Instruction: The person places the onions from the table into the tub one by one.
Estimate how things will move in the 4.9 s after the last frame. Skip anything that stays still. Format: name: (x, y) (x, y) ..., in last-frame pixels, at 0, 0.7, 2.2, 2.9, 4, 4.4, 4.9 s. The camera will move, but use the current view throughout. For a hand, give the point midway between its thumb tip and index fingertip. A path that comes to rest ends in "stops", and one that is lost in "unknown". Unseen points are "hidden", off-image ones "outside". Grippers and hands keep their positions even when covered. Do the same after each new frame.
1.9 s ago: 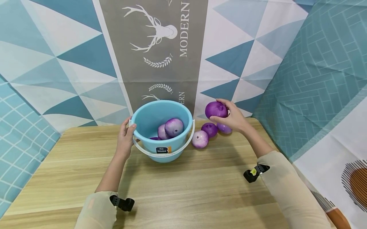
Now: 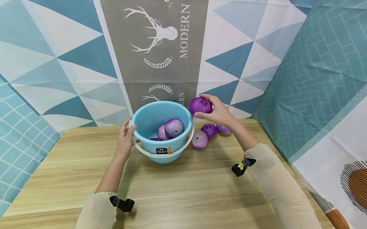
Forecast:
dark purple onion: (200, 106) (193, 106) (175, 110) (168, 113) (158, 117) (155, 119) (153, 119)
right hand: (194, 104) (186, 103) (167, 108) (160, 111) (150, 116) (147, 117) (145, 118)

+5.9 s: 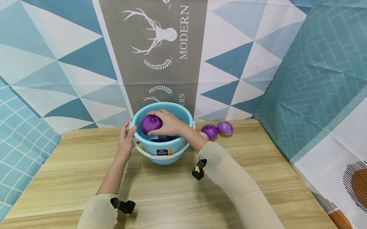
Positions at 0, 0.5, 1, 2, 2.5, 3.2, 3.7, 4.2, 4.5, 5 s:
right hand: (143, 124) (144, 124) (145, 122) (156, 114) (168, 110) (183, 109) (192, 111) (196, 116) (199, 121) (199, 128)

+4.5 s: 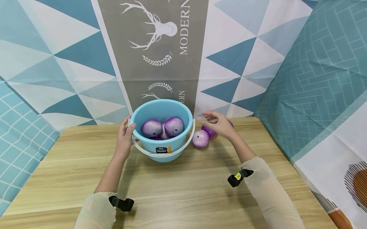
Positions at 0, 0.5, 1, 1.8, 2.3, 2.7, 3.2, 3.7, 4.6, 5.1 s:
pale purple and white onion: (201, 139) (201, 139) (201, 139) (201, 139) (199, 138) (198, 139) (202, 137) (205, 134) (211, 131) (213, 127)
right hand: (199, 119) (199, 126) (199, 131) (195, 135) (192, 139) (193, 139) (196, 136) (199, 134) (205, 128) (207, 125)

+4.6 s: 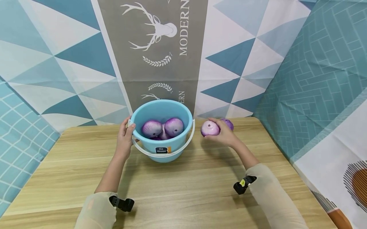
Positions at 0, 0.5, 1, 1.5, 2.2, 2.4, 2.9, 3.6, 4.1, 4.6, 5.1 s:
pale purple and white onion: (210, 130) (213, 126) (214, 123) (214, 121) (213, 117) (213, 116) (211, 116) (208, 114) (205, 112) (202, 111) (198, 111)
right hand: (204, 128) (207, 126) (208, 122) (208, 120) (207, 116) (207, 115) (205, 114) (202, 111) (199, 111) (196, 110) unknown

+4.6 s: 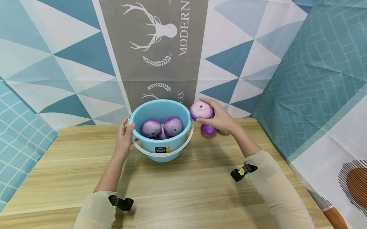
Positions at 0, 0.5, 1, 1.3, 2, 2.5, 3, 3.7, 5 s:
pale purple and white onion: (201, 111) (198, 110) (194, 109) (192, 110) (188, 110) (184, 110) (178, 111) (174, 111) (164, 114)

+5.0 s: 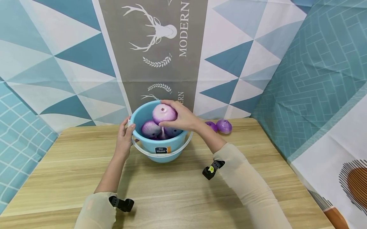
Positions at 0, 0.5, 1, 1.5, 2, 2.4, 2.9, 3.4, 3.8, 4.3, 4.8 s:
pale purple and white onion: (165, 114) (161, 115) (158, 117) (161, 138) stops
right hand: (156, 113) (152, 113) (149, 115) (149, 115) (157, 113) (166, 110) (181, 107) (190, 108) (196, 112) (204, 117) (207, 122)

